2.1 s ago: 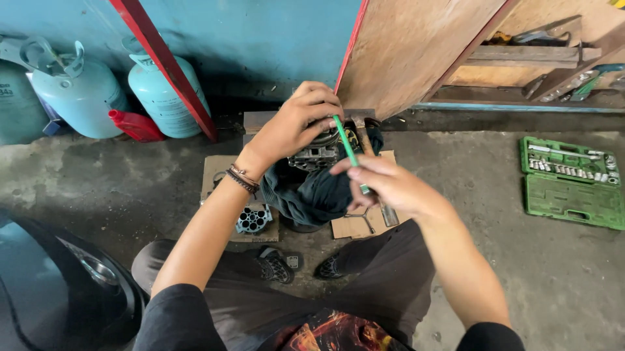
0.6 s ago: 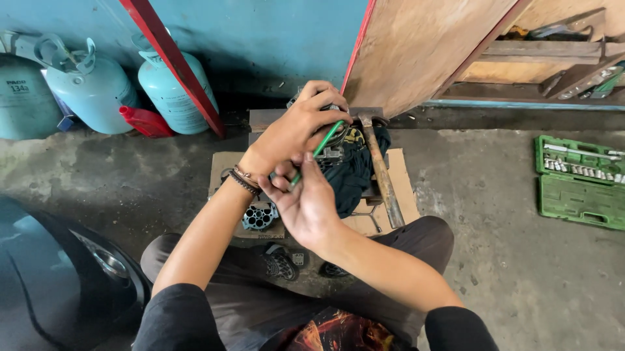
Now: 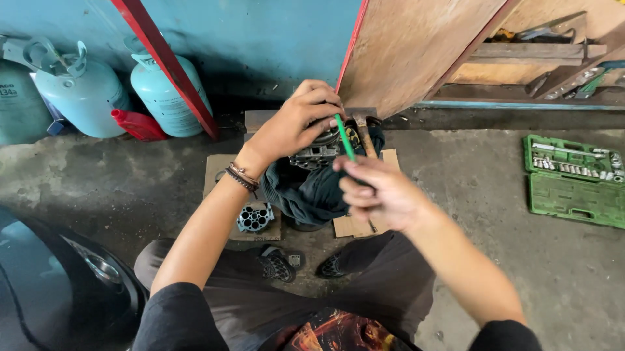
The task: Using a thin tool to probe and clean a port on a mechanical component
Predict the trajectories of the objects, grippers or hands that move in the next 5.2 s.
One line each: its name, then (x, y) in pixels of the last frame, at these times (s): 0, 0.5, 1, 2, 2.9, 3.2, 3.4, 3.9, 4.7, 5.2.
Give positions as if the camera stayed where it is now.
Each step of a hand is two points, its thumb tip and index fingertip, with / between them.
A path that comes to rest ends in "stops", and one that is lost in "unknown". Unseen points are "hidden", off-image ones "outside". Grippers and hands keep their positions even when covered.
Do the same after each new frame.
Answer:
green L-shaped hex key: (349, 150) (375, 115) (372, 109) (345, 150) (331, 148) (370, 138) (374, 124) (373, 116) (361, 146) (352, 152)
right hand: (350, 163)/(334, 163) (387, 115)/(379, 120) (383, 109)/(371, 108) (347, 149)/(344, 158) (327, 146)/(318, 155) (376, 144)/(370, 153) (383, 129)/(376, 132) (384, 116)/(370, 118) (366, 152)/(366, 163) (355, 160)/(353, 164)

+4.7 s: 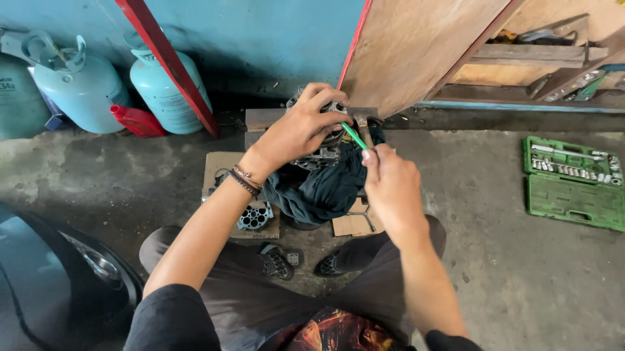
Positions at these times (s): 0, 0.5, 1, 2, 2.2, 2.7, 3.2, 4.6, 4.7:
green L-shaped hex key: (363, 147) (353, 153) (375, 148) (391, 187) (393, 175) (394, 134) (384, 90) (350, 138) (339, 138)
left hand: (342, 125)/(348, 122) (341, 127)/(350, 118) (309, 130)/(279, 53) (335, 169)/(297, 94) (338, 170)/(291, 98) (327, 171)/(274, 103) (326, 110)/(323, 79) (338, 97)/(348, 104) (335, 96)/(351, 103)
right hand: (368, 154)/(368, 165) (357, 162)/(355, 165) (381, 159)/(371, 164) (391, 195)/(384, 206) (398, 185)/(390, 192) (402, 145)/(395, 143) (391, 94)/(383, 90) (344, 133)/(339, 144) (335, 129)/(330, 139)

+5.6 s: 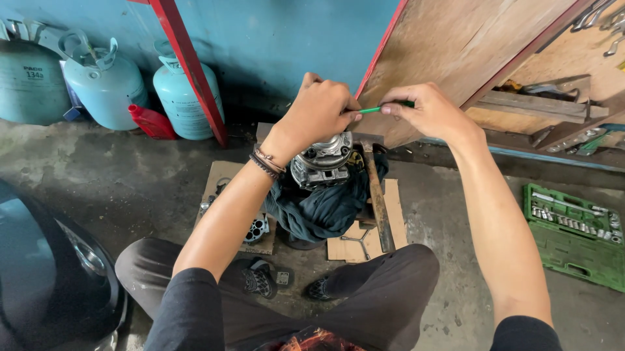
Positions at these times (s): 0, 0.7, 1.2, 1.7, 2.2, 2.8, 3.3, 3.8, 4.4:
green L-shaped hex key: (383, 108) (359, 161) (396, 137) (386, 141) (379, 123) (375, 110) (372, 109) (364, 106) (341, 163)
left hand: (353, 115)/(352, 117) (346, 125)/(353, 127) (345, 136)/(327, 117) (331, 143)/(323, 118) (354, 118)/(359, 115) (351, 121)/(354, 115) (351, 122)/(352, 116) (345, 121)/(348, 115) (336, 129)/(351, 128)
right hand: (382, 109)/(378, 108) (352, 151)/(345, 161) (393, 141)/(379, 145) (389, 147)/(386, 152) (382, 125)/(376, 126) (376, 110)/(368, 109) (371, 111)/(364, 111) (365, 106)/(357, 104) (343, 152)/(333, 161)

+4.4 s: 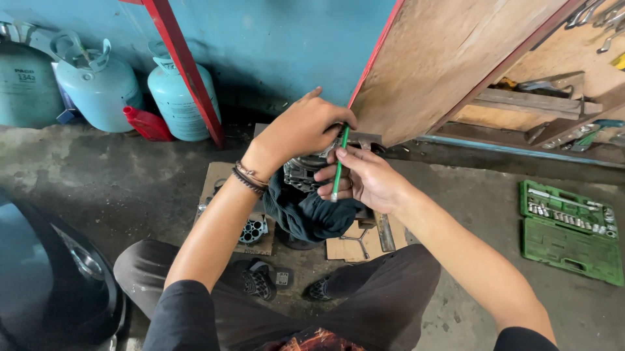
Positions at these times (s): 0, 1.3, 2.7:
green L-shaped hex key: (341, 162) (352, 162) (382, 109)
left hand: (335, 128)/(350, 127) (340, 121)/(346, 128) (350, 121)/(347, 114)
right hand: (343, 151)/(333, 160) (351, 171)/(343, 167) (388, 105)/(381, 109)

